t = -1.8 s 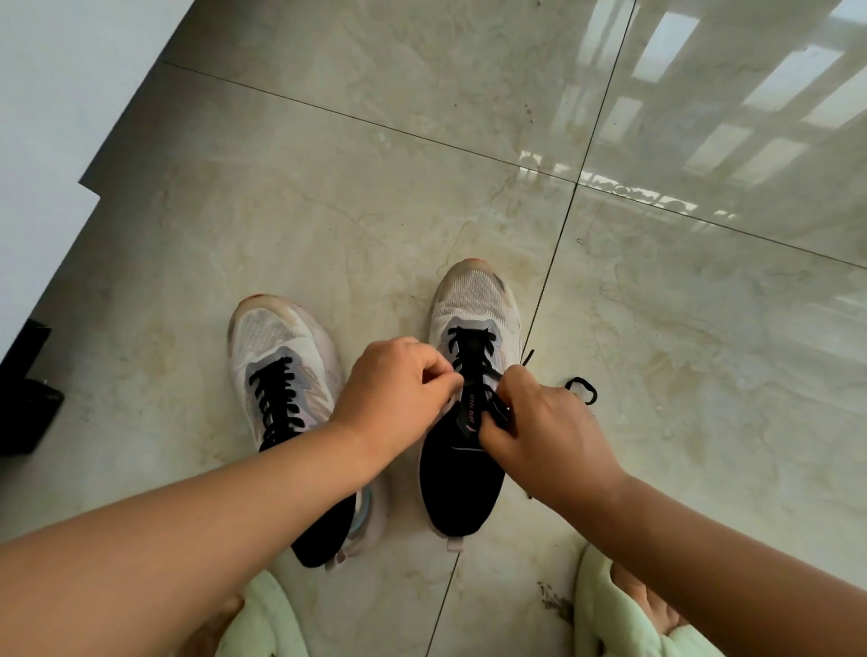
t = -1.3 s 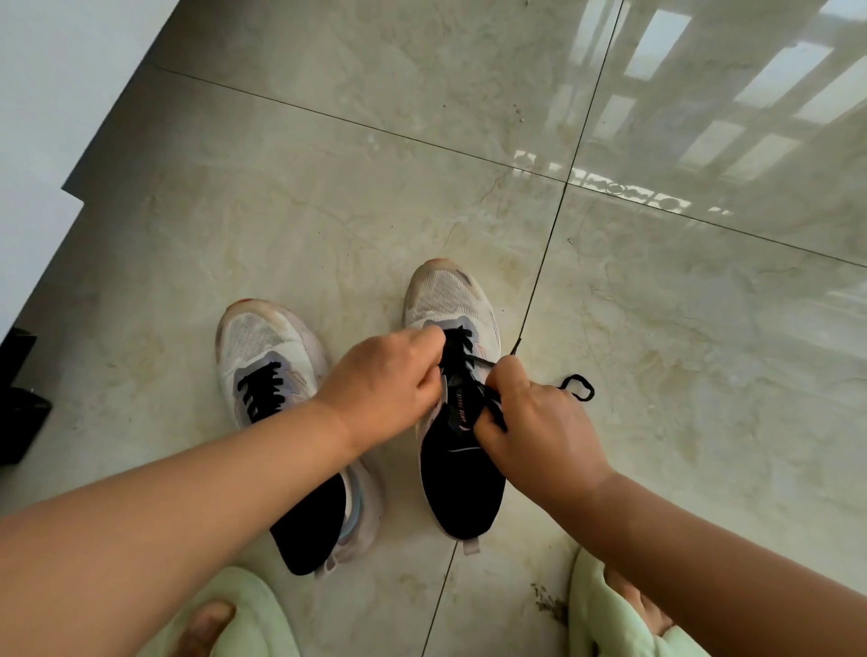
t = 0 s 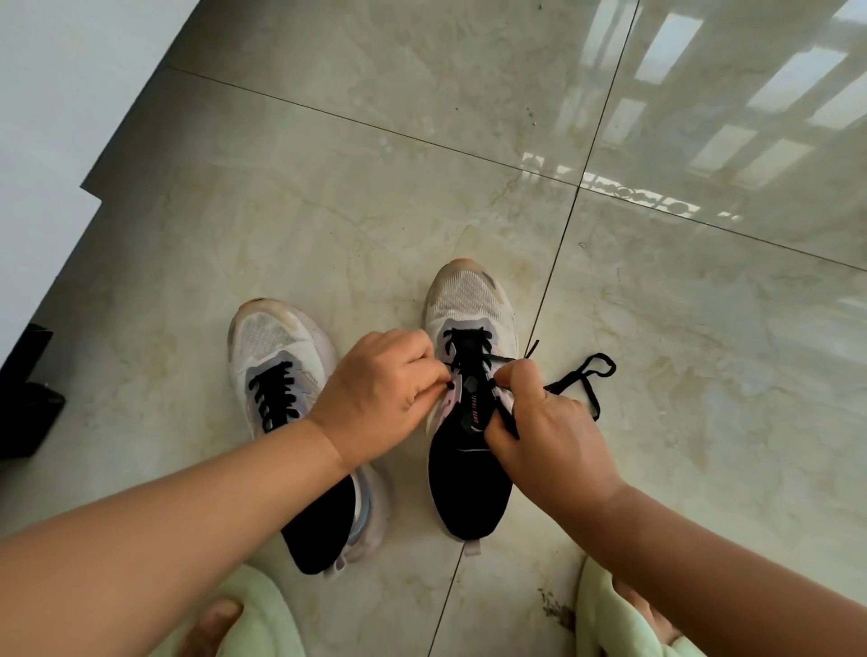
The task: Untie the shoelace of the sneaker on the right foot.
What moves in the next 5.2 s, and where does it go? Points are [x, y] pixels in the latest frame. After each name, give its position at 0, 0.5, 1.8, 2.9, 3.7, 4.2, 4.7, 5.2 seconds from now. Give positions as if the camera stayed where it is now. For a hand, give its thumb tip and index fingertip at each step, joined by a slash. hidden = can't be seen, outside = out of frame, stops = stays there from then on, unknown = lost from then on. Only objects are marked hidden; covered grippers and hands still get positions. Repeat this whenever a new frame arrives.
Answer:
left hand: [441, 385]/[438, 382] [391, 367]/[396, 347] [446, 380]/[443, 380] [424, 371]/[421, 377] [450, 385]/[450, 385] [399, 362]/[389, 374] [445, 384]/[459, 372] [430, 376]/[427, 373]
right hand: [490, 403]/[495, 382] [498, 407]/[503, 388] [490, 408]/[524, 417] [496, 412]/[523, 423] [492, 418]/[524, 427] [492, 405]/[518, 417] stops

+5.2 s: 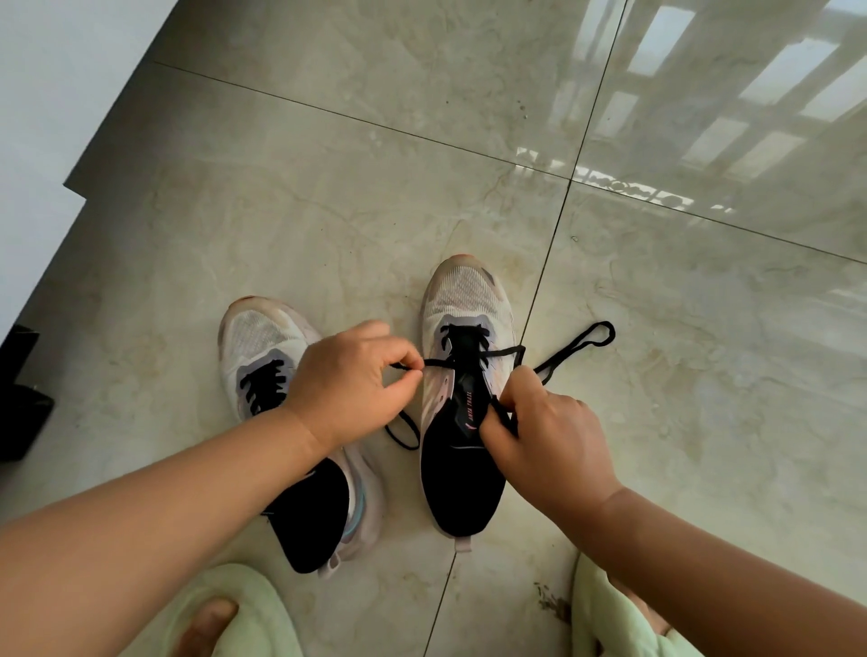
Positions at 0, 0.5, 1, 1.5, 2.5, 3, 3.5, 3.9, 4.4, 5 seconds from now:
black shoelace: [463, 358] [471, 349] [469, 354] [469, 355] [470, 353] [488, 360] [486, 361] [499, 368] [480, 367] [500, 369]
left hand: [423, 372]/[420, 369] [464, 393]/[454, 355] [452, 385]/[450, 347] [450, 383]/[449, 346] [431, 386]/[445, 347] [432, 389]/[449, 350] [427, 390]/[443, 350] [422, 387]/[440, 348] stops
right hand: [482, 405]/[512, 413] [502, 342]/[497, 344] [471, 351]/[483, 362] [472, 355]/[482, 359] [472, 351]/[495, 364] [511, 348]/[513, 342] [482, 360]/[513, 380] [534, 355]/[543, 349] [490, 363]/[498, 374] [512, 366]/[510, 350]

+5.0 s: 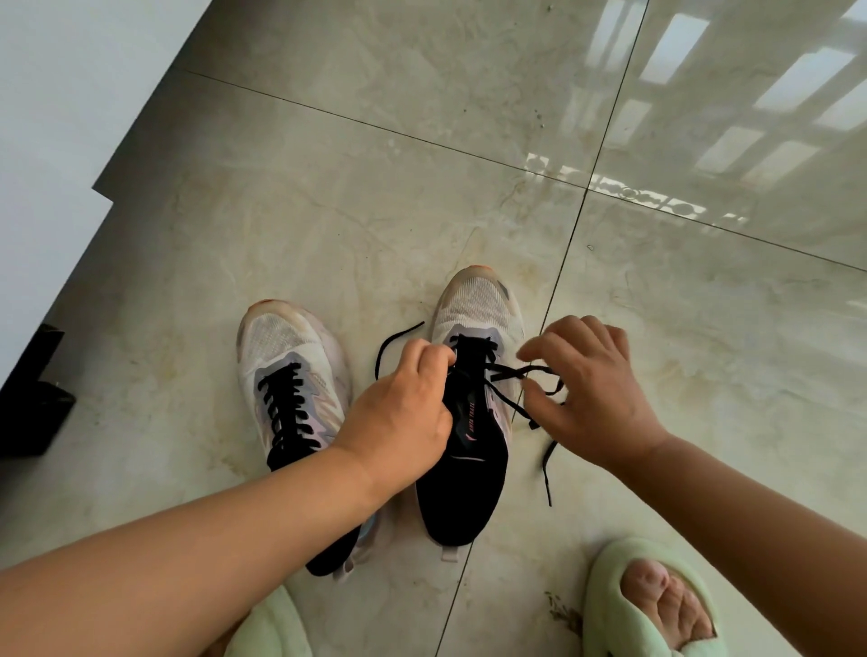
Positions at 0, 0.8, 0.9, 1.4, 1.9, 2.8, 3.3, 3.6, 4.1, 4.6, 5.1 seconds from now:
black shoelace: [515, 377] [537, 392] [539, 392] [538, 385] [495, 381] [549, 388] [520, 379] [503, 381] [500, 381] [507, 376] [531, 398]
left hand: [437, 394]/[451, 353] [434, 393]/[450, 354] [434, 393]/[449, 353] [435, 393]/[449, 352] [438, 394]/[450, 354] [438, 392]/[453, 355] [439, 394]/[453, 355] [442, 392]/[453, 354] [441, 390]/[453, 354] [442, 393]/[456, 354] [471, 377]/[451, 360]
right hand: [528, 374]/[525, 358] [611, 385]/[611, 390] [628, 385]/[627, 394] [595, 366]/[595, 356] [500, 380]/[508, 385] [591, 386]/[594, 388] [508, 385]/[512, 369] [510, 384]/[515, 390] [501, 377]/[506, 375] [518, 380]/[529, 379] [548, 359]/[550, 358]

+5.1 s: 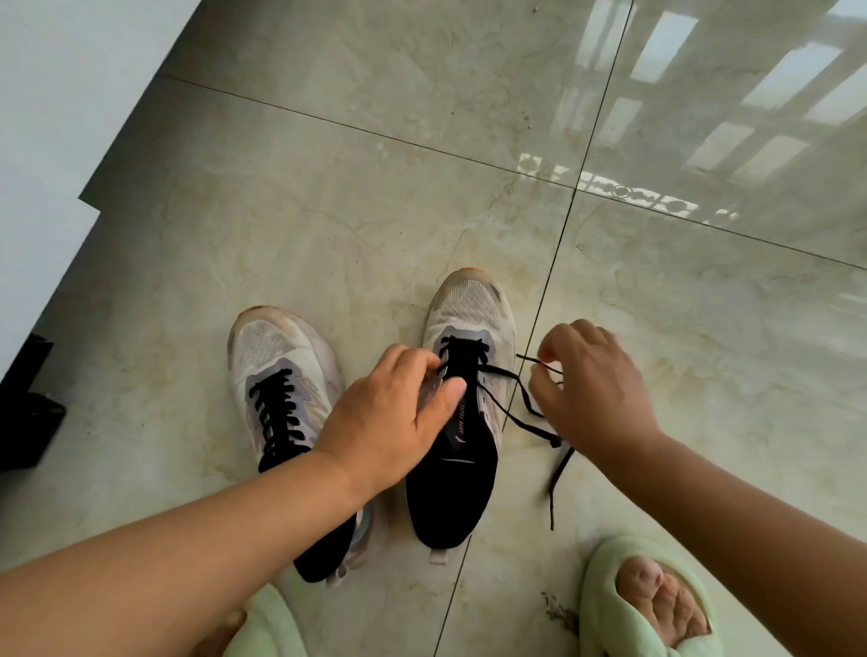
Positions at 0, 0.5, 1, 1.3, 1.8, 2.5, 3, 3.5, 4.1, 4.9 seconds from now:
white mesh sneaker with black lining: [461, 408] [462, 406] [469, 410] [471, 410] [467, 411] [475, 405] stops
black shoelace: [523, 398] [490, 368] [494, 367] [493, 365] [473, 362] [485, 360] [486, 360] [490, 359] [492, 360] [485, 356]
left hand: [461, 379]/[442, 362] [458, 365]/[445, 368] [444, 363]/[445, 361] [436, 363]/[421, 373] [417, 352]/[408, 355] [419, 358]/[415, 363] [451, 367]/[449, 366] [444, 358]/[444, 365] [444, 376]/[451, 367] [418, 373]/[427, 348]
right hand: [538, 359]/[541, 359] [473, 397]/[504, 412] [504, 399]/[514, 399] [505, 398]/[516, 398] [505, 400]/[515, 400] [509, 404]/[521, 402] [508, 404]/[518, 404] stops

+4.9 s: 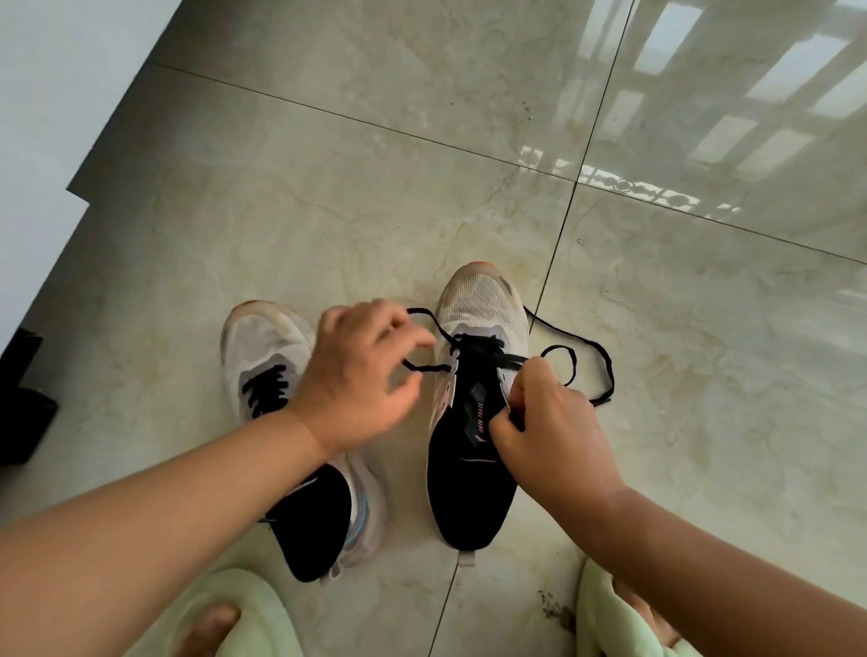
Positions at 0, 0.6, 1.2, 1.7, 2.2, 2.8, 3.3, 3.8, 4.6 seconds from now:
white mesh sneaker with black lining: [477, 405] [478, 405] [480, 405] [480, 405] [481, 405] [481, 411] [473, 424] stops
black shoelace: [482, 352] [479, 350] [485, 350] [481, 349] [485, 348] [482, 354] [482, 367] [480, 363] [506, 369]
left hand: [414, 370]/[423, 344] [406, 345]/[403, 347] [443, 375]/[450, 354] [408, 341]/[405, 347] [441, 360]/[447, 330] [448, 376]/[454, 369] [478, 380]/[464, 342] [456, 392]/[457, 342] [437, 389]/[453, 351]
right hand: [505, 407]/[519, 407] [511, 409]/[523, 410] [509, 409]/[522, 408] [511, 411]/[524, 410] [510, 410]/[523, 411] [507, 412]/[520, 411] [481, 394]/[517, 415] [492, 371]/[513, 380] [524, 368]/[531, 369]

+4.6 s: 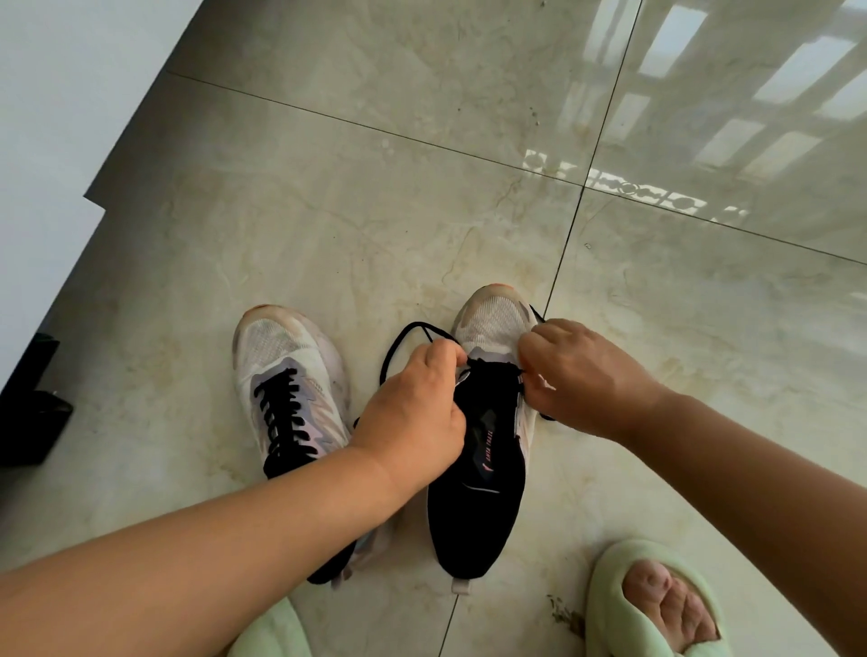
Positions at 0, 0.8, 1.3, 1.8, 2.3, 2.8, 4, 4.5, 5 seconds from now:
black shoelace: [515, 373] [532, 386] [536, 384] [517, 388] [545, 385] [512, 385] [511, 386] [547, 387] [518, 385]
right hand: [533, 372]/[540, 373] [527, 363]/[551, 379] [555, 370]/[572, 381] [515, 396]/[512, 390] [616, 396]/[615, 397] [516, 377]/[515, 383] [520, 390]/[511, 385] [618, 399]/[615, 399] [503, 382]/[499, 379]

